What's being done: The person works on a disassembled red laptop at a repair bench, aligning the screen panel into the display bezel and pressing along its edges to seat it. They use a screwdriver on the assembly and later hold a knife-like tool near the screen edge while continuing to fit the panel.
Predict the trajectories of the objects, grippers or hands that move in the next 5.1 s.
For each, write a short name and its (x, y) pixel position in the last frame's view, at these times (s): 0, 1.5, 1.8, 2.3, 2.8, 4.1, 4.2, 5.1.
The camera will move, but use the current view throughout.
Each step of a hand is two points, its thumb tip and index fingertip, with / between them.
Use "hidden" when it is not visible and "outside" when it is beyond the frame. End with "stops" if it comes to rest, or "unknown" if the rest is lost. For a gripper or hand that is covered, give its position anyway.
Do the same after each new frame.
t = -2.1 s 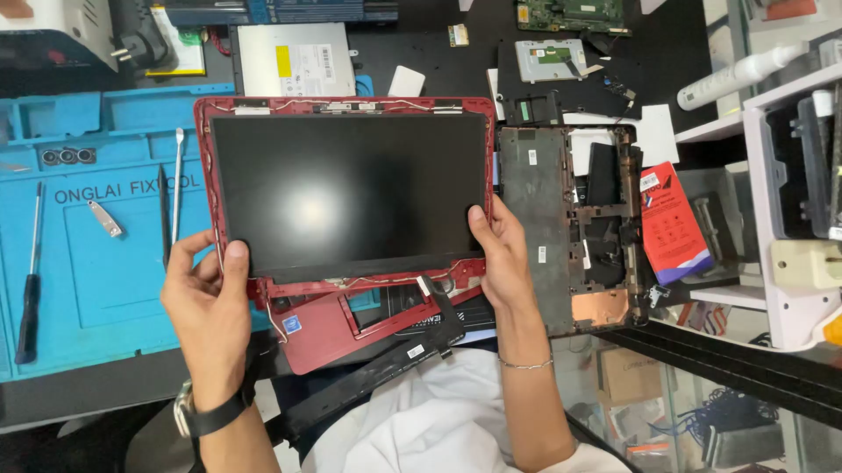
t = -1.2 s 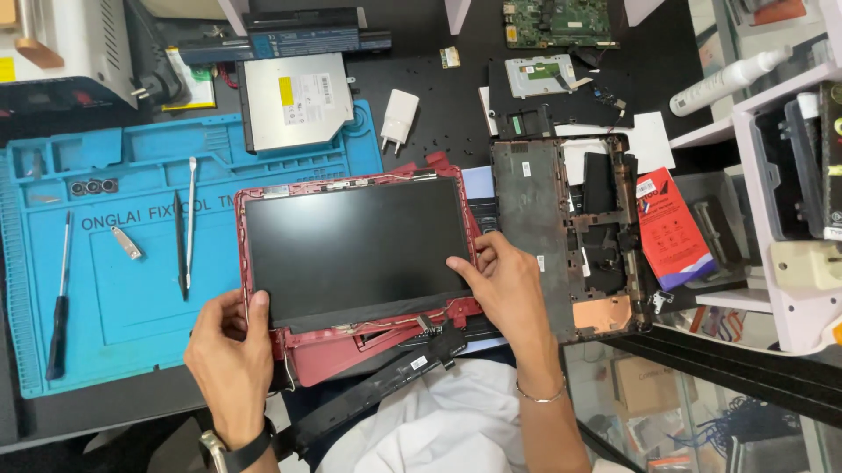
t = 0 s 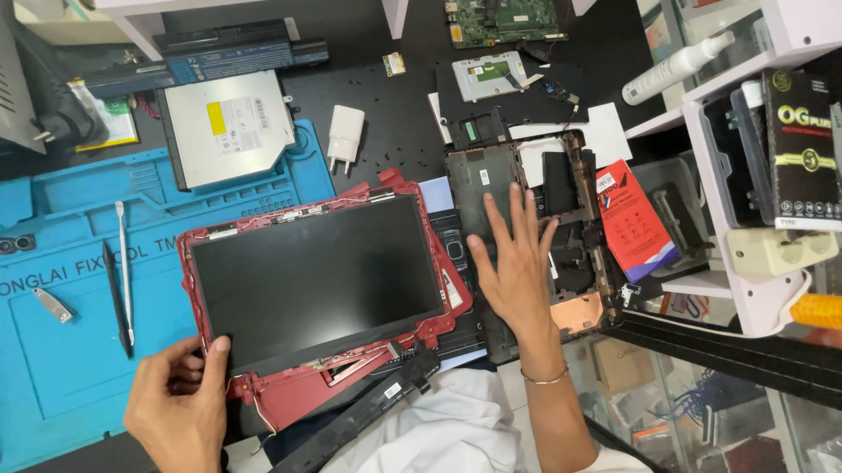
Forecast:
black-handled screwdriver: hidden (11, 387) outside (172, 290) (274, 282) (313, 190) (312, 190) (317, 141)
left hand: (222, 342)/(199, 347) (34, 414)/(18, 427) outside (155, 331)/(143, 330) (256, 307)/(250, 304) (276, 209)/(266, 214) (277, 212)/(267, 217) (282, 172)/(278, 167)
right hand: (472, 238)/(489, 196) (407, 291)/(409, 248) (410, 297)/(413, 256) (401, 331)/(379, 302) (356, 361)/(351, 318) (368, 359)/(353, 324) stops

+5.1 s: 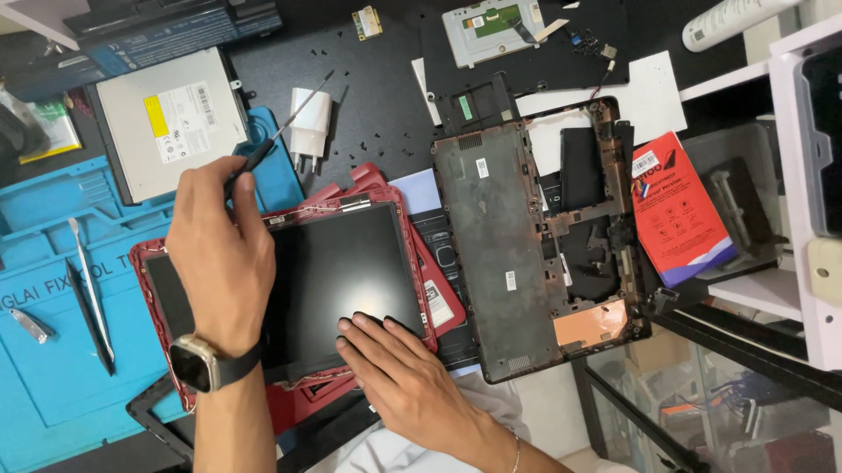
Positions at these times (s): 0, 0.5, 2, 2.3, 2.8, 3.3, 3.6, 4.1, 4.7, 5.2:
black-handled screwdriver: (272, 141) (293, 142) (297, 194) (283, 202) (283, 211) (284, 197) (281, 196) (279, 202) stops
black cover panel with touchpad and small parts: (524, 50) (524, 50) (524, 50) (524, 50) (524, 50) (524, 50) (531, 28) (532, 31) (535, 34) outside
left hand: (242, 177)/(236, 171) (267, 171)/(261, 161) (259, 228)/(259, 214) (252, 239)/(248, 225) (251, 247)/(247, 234) (248, 241)/(246, 229) (245, 241)/(244, 228) (248, 240)/(246, 230) stops
right hand: (363, 380)/(344, 344) (364, 382)/(345, 345) (370, 151)/(358, 112) (365, 130)/(360, 117) (431, 114)/(432, 94) (571, 77)/(646, 27) (580, 60)/(637, 26) (600, 42)/(638, 8) (630, 37)/(637, 19) (655, 27)/(652, 13)

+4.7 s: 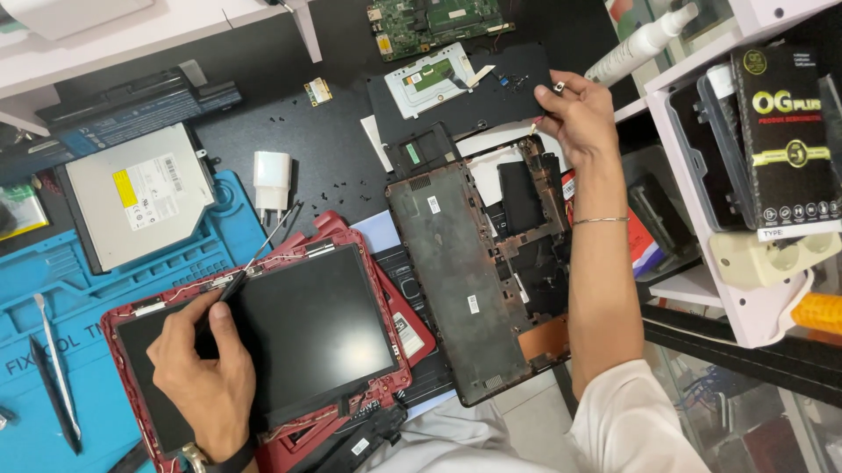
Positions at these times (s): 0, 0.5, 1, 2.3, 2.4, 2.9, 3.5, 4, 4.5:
black-handled screwdriver: (243, 271) (244, 273) (241, 277) (233, 286) (235, 286) (235, 286) (249, 318) (334, 345) (334, 376)
black cover panel with touchpad and small parts: (460, 95) (473, 63) (456, 186) (385, 307) (387, 308) (387, 310) (385, 310) (382, 314) (378, 317)
left hand: (221, 307)/(217, 300) (222, 309)/(217, 302) (217, 316)/(214, 307) (203, 327)/(208, 328) (206, 327)/(209, 327) (205, 327)/(208, 327) (223, 342)/(228, 340) (301, 363)/(296, 356) (287, 385)/(289, 381)
right hand: (540, 89)/(544, 74) (557, 79)/(554, 68) (545, 179)/(544, 162) (467, 293)/(480, 264) (468, 294)/(482, 263) (468, 295)/(484, 263) (475, 298)/(487, 270) (485, 295)/(495, 273) (426, 364)/(428, 339)

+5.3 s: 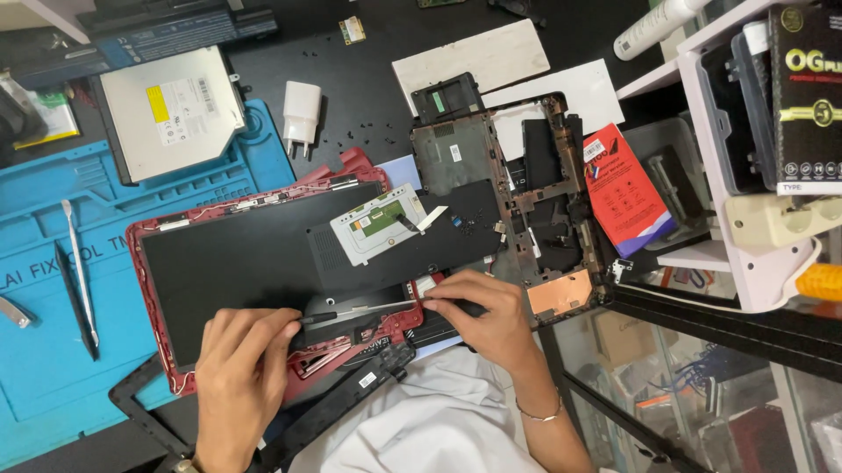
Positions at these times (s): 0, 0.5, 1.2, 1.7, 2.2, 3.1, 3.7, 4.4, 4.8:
black-handled screwdriver: (335, 314) (335, 327) (359, 305) (384, 298) (367, 311) (351, 319) (348, 327) stops
left hand: (294, 325)/(292, 316) (307, 346)/(299, 328) (340, 335)/(337, 314) (349, 344)/(360, 311) (343, 339)/(342, 314) (322, 347)/(315, 323) (321, 352)/(314, 328) (329, 356)/(317, 337) (320, 352)/(315, 328)
right hand: (431, 302)/(434, 290) (427, 309)/(423, 296) (412, 308)/(415, 287) (416, 311)/(413, 295) (416, 305)/(417, 290) (411, 307)/(414, 295) (409, 310)/(417, 302) (409, 313)/(418, 303) (409, 312)/(413, 294)

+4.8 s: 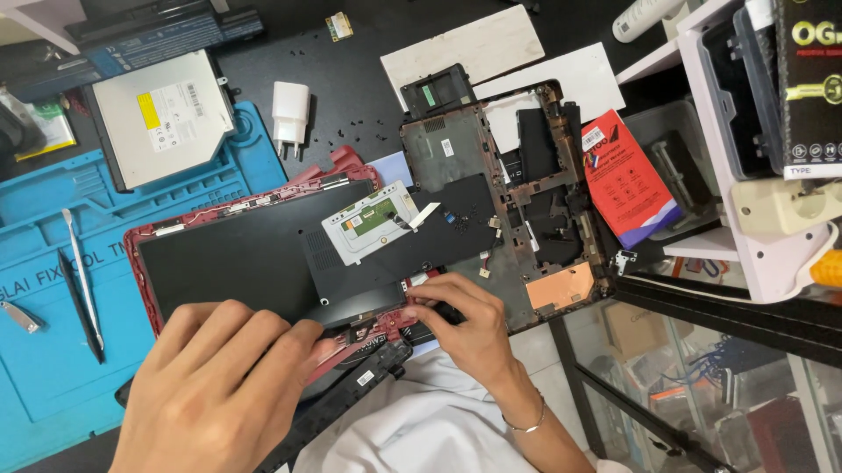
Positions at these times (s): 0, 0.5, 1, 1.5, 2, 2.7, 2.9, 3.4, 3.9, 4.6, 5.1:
black-handled screwdriver: (342, 328) (348, 320) (363, 300) hidden hidden hidden hidden hidden hidden hidden hidden
left hand: (313, 354)/(307, 330) (328, 345)/(317, 327) (337, 332)/(340, 306) (371, 343)/(373, 306) (380, 332)/(370, 314) (392, 349)/(397, 312) (384, 328)/(375, 302) (397, 326)/(380, 306) (395, 327)/(388, 304) (415, 339)/(403, 318) (398, 349)/(381, 328)
right hand: (410, 310)/(413, 291) (414, 303)/(417, 282) (406, 323)/(410, 297) (408, 326)/(401, 296) (413, 322)/(407, 301) (411, 331)/(407, 306) (413, 328)/(409, 304) (417, 333)/(411, 306) (415, 332)/(413, 307) (420, 340)/(414, 325) (417, 335)/(410, 318)

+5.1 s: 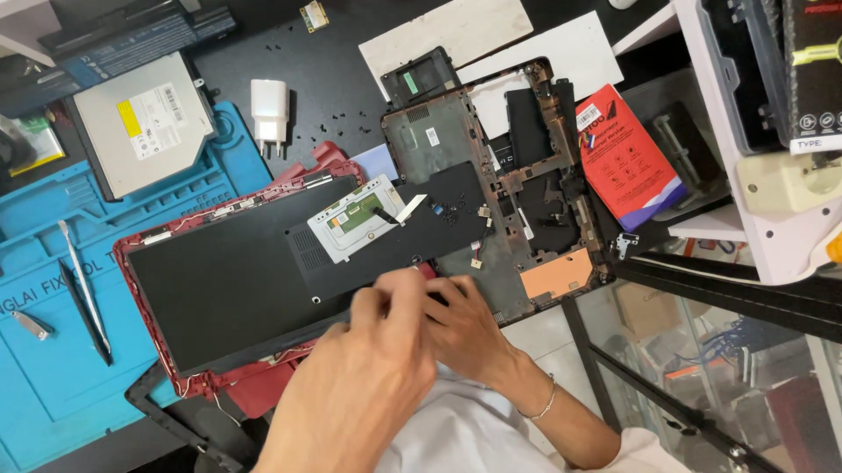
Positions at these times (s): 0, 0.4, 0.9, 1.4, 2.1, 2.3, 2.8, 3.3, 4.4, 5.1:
black-handled screwdriver: hidden hidden hidden hidden (226, 364) (226, 352) (245, 341) (248, 338) (255, 328) (256, 331)
black cover panel with touchpad and small parts: (385, 233) (385, 233) (385, 233) (385, 233) (385, 233) (390, 228) (395, 227) (399, 223) (449, 149) (473, 106)
left hand: (388, 346)/(369, 326) (382, 349)/(373, 324) (384, 352)/(379, 330) (309, 350)/(319, 311) (201, 389)/(207, 386) (202, 378)/(206, 374) (226, 366)/(228, 367) (225, 371)/(229, 379) (236, 353)/(238, 359) (238, 353)/(237, 358)
right hand: (413, 329)/(404, 312) (409, 329)/(403, 315) (411, 330)/(403, 312) (412, 326)/(397, 306) (467, 264)/(433, 165) (469, 257)/(426, 162) (478, 251)/(432, 149) (483, 248)/(441, 144) (527, 192)/(510, 79) (547, 147)/(550, 50)

